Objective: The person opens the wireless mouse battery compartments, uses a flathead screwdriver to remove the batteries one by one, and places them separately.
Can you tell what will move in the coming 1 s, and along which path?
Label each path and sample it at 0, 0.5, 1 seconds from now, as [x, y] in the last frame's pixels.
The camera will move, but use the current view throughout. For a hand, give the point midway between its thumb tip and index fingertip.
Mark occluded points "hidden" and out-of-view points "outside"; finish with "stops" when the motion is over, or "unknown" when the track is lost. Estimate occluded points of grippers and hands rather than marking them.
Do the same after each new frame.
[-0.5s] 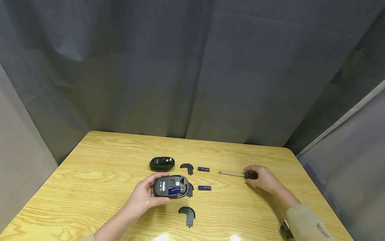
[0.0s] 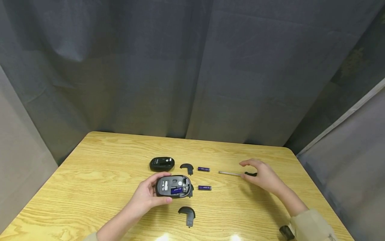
right hand: [245, 169] [235, 168] [222, 176]

